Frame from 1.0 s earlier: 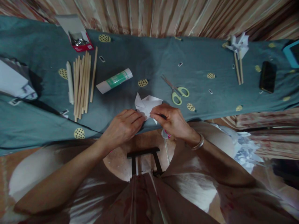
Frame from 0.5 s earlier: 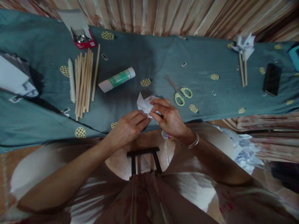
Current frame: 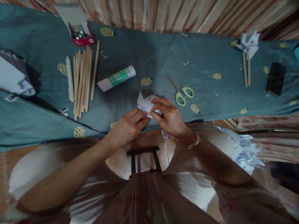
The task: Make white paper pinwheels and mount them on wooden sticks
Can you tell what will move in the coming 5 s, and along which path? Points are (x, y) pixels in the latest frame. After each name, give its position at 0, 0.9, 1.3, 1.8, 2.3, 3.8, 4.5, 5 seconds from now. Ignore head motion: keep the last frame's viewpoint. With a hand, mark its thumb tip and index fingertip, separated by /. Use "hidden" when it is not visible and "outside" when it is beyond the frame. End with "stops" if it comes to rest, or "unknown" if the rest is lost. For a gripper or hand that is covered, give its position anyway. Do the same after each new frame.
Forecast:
right hand: (150, 112)/(151, 114) (150, 113)/(148, 112) (153, 116)/(147, 115) (150, 116)/(143, 114) (163, 107)/(157, 100) (158, 119)/(154, 114) (153, 117)/(153, 118) (152, 115)/(151, 117)

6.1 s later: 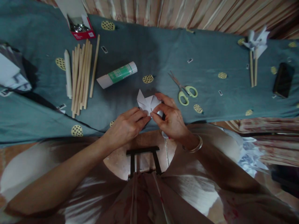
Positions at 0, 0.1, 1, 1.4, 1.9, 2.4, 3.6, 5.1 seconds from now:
left hand: (146, 122)/(150, 120) (146, 122)/(149, 121) (146, 122)/(149, 120) (146, 122)/(150, 120) (146, 123)/(148, 121) (146, 121)/(148, 120) (146, 121)/(150, 119) (142, 97)/(150, 102)
right hand: (152, 113)/(153, 115) (151, 113)/(153, 115) (151, 113)/(151, 113) (153, 114)/(149, 112) (152, 115)/(145, 112) (152, 114)/(146, 112) (163, 112)/(149, 102) (160, 109)/(157, 109)

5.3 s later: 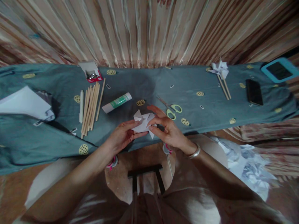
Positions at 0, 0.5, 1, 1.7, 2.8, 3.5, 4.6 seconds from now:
white paper pinwheel: (143, 123) (144, 121) (143, 115) (142, 120) (139, 113) (139, 113) (140, 116)
left hand: (141, 123)/(143, 122) (145, 124)/(144, 119) (144, 119)/(141, 113) (144, 119)/(140, 120) (140, 113)/(138, 113) (141, 114)/(138, 115) (142, 117)/(139, 117)
right hand: (149, 128)/(147, 131) (148, 128)/(146, 131) (146, 115)/(153, 117) (143, 120)/(143, 110) (145, 117)/(144, 119) (145, 115)/(144, 118) (143, 113)/(144, 113)

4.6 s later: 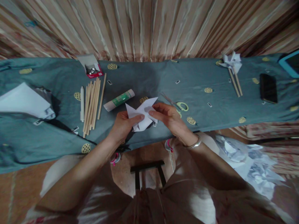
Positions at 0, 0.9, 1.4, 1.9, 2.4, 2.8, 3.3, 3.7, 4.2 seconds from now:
white paper pinwheel: (144, 115) (146, 115) (150, 113) (148, 115) (146, 117) stops
left hand: (147, 117)/(143, 116) (145, 113)/(143, 113) (139, 118)/(141, 115) (140, 119)/(141, 118) (143, 120)/(141, 121) stops
right hand: (147, 112)/(148, 112) (146, 117)/(144, 116) (150, 116)/(152, 115) (149, 117)/(148, 115) (146, 120)/(145, 116) stops

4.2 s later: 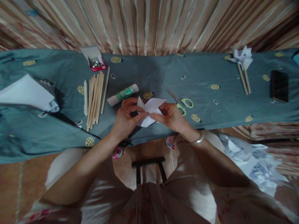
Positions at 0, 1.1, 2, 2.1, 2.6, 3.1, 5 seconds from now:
white paper pinwheel: (150, 112) (149, 113) (149, 114) (150, 114) (155, 113) (157, 110) (120, 76)
left hand: (149, 113)/(145, 116) (150, 114)/(140, 97) (150, 115)/(141, 97) (152, 116)/(142, 97) (158, 118)/(146, 95) (161, 115)/(146, 91) (116, 76)/(110, 64)
right hand: (148, 116)/(146, 111) (149, 117)/(147, 112) (147, 118)/(147, 114) (147, 118)/(148, 115) (154, 117)/(153, 113) (155, 114)/(154, 109) (73, 54)/(73, 47)

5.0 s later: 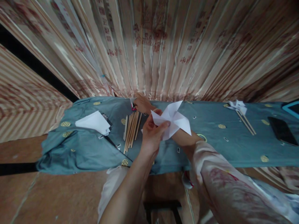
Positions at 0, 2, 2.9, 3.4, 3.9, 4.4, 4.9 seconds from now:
white paper pinwheel: (171, 121) (170, 122) (164, 121) (172, 128) (174, 129) (176, 128) (178, 130)
small metal thumbtack: hidden (142, 101) hidden hidden (189, 135) (187, 132) (181, 133)
left hand: (172, 122)/(163, 114) (171, 124)/(162, 114) (166, 123)/(158, 115) (175, 130)/(166, 122) (179, 130)/(169, 121) (181, 130)/(171, 121) (184, 132)/(173, 122)
right hand: (129, 101)/(129, 97) (141, 103)/(142, 108) unknown

